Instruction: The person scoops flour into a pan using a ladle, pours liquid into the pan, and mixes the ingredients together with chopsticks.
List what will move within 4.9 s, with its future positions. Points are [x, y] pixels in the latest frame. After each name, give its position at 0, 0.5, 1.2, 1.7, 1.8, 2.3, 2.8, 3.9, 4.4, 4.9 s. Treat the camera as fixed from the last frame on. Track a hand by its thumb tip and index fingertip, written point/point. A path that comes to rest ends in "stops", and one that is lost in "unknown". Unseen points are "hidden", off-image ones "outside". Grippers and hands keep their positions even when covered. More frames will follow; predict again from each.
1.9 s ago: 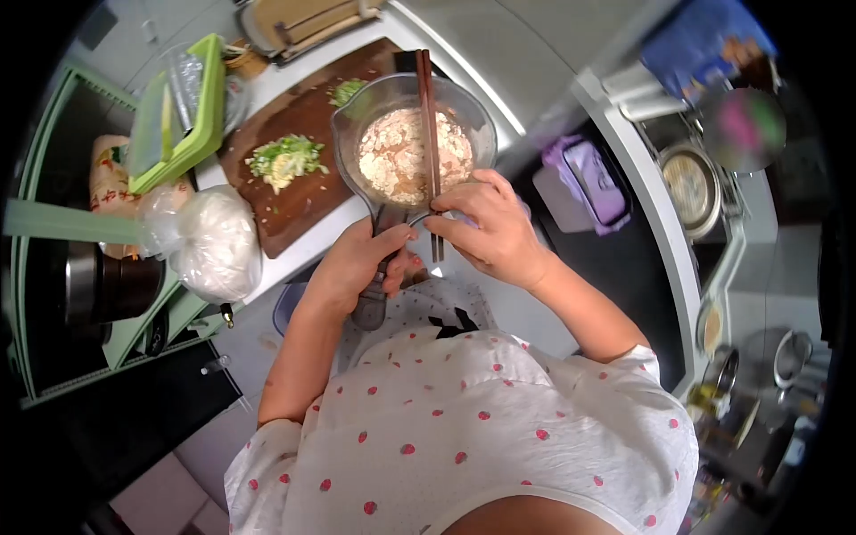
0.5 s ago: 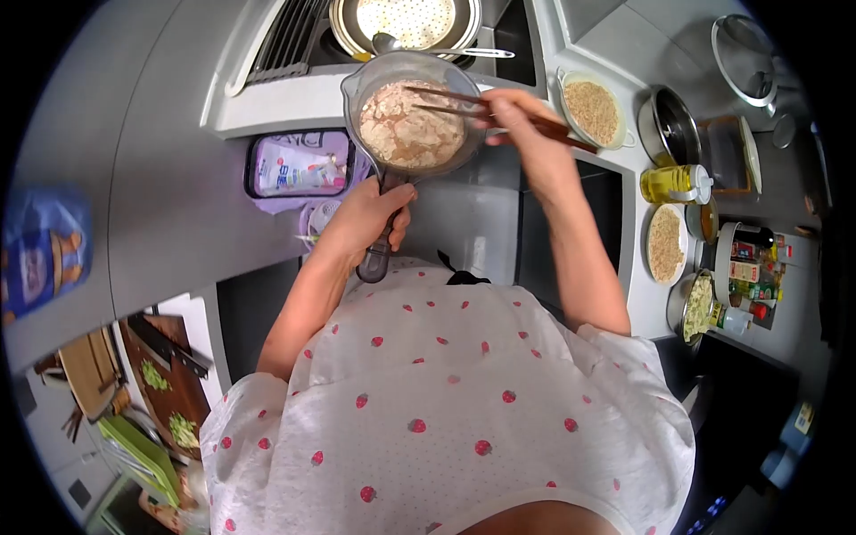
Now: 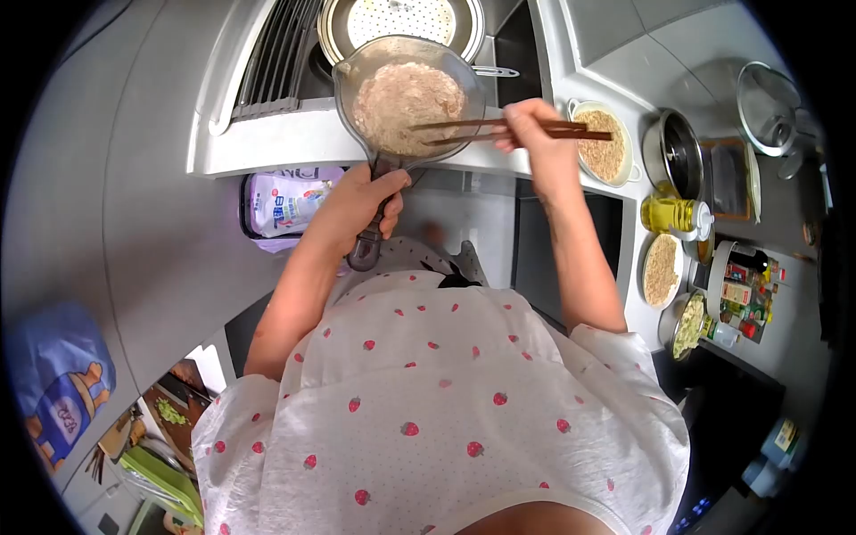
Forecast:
translucent gray plastic pan with handle: [408, 106] [455, 68] [450, 52] [444, 48] [452, 49] [434, 48] [441, 63] stops
pair of brown wooden chopsticks: [511, 131] [525, 74] [549, 66] [535, 67] [542, 56] [532, 64] [515, 64] [540, 55] [541, 61] [525, 62]
left hand: [409, 171]/[409, 185] [468, 128]/[467, 142] [447, 112]/[442, 124] [442, 103]/[440, 116] [452, 105]/[451, 118] [441, 99]/[438, 113] [444, 116]/[442, 128] [451, 119]/[447, 130] [441, 122]/[438, 135] [440, 123]/[431, 136]
right hand: [510, 108]/[503, 116] [515, 59]/[508, 65] [550, 47]/[543, 55] [530, 46]/[525, 54] [532, 40]/[525, 49] [519, 48]/[515, 60] [509, 48]/[502, 57] [526, 43]/[521, 52] [531, 40]/[527, 51] [513, 42]/[508, 55]

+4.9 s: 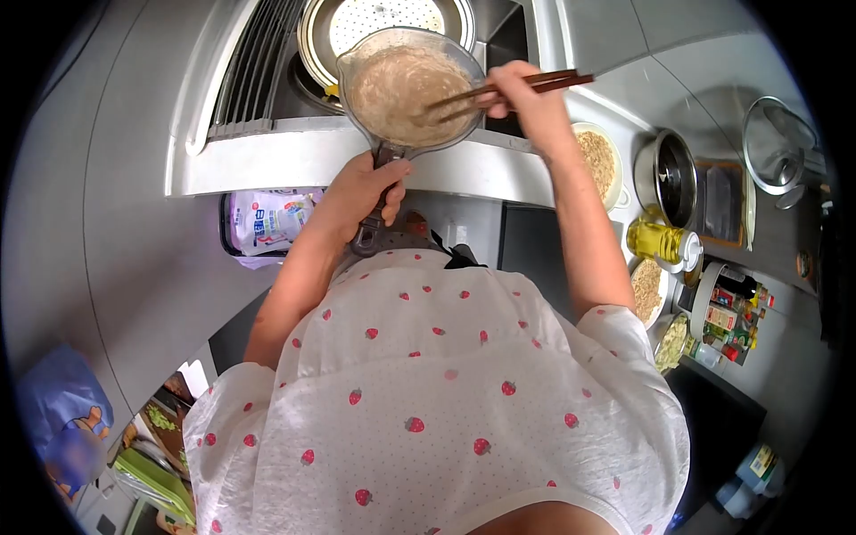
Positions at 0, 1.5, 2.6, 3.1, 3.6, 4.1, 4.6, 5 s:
translucent gray plastic pan with handle: [411, 92] [391, 87] [424, 110] [409, 112] [418, 114] [408, 82] [412, 59] [429, 56]
pair of brown wooden chopsticks: [508, 92] [530, 62] [427, 18] [495, 66] [484, 109] [504, 86] [504, 71] [490, 53]
left hand: [409, 164]/[399, 178] [397, 151]/[390, 165] [422, 179]/[415, 190] [403, 177]/[396, 190] [412, 174]/[411, 185] [408, 147]/[397, 157] [417, 120]/[407, 133] [431, 118]/[421, 132]
right hand: [496, 70]/[489, 83] [504, 52]/[504, 56] outside [469, 48]/[469, 57] [477, 95]/[468, 100] [511, 71]/[501, 79] [504, 56]/[503, 65] [494, 40]/[490, 47]

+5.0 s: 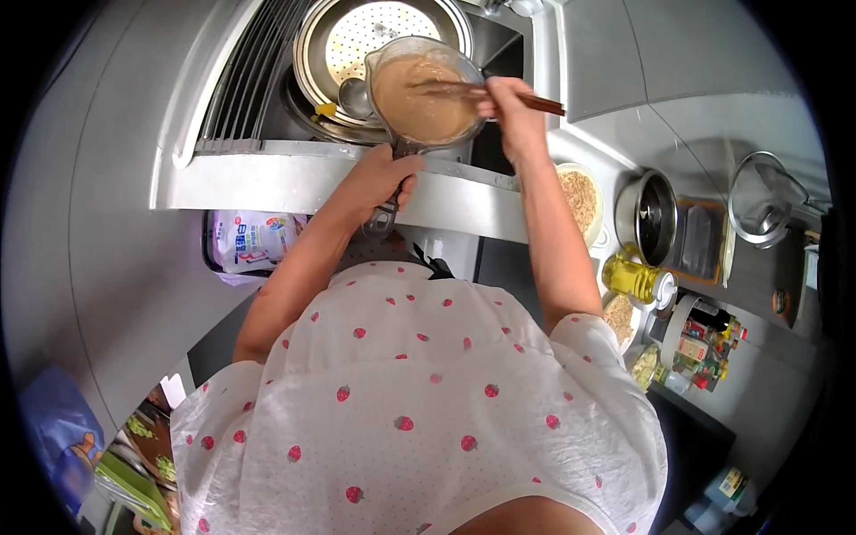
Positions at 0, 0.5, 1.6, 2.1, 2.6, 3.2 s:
translucent gray plastic pan with handle: [427, 96] [421, 100] [416, 104] [410, 110] [398, 120] [392, 114]
pair of brown wooden chopsticks: [488, 95] [495, 90] [482, 94] [483, 101] [519, 90] [504, 142]
left hand: [423, 161]/[411, 176] [417, 163]/[404, 179] [414, 171]/[402, 182] [409, 176]/[398, 189] [394, 187]/[386, 194] [394, 179]/[386, 197]
right hand: [495, 81]/[489, 88] [491, 80]/[487, 89] [483, 79]/[477, 84] [478, 89]/[474, 96] [513, 76]/[513, 83] [496, 124]/[493, 136]

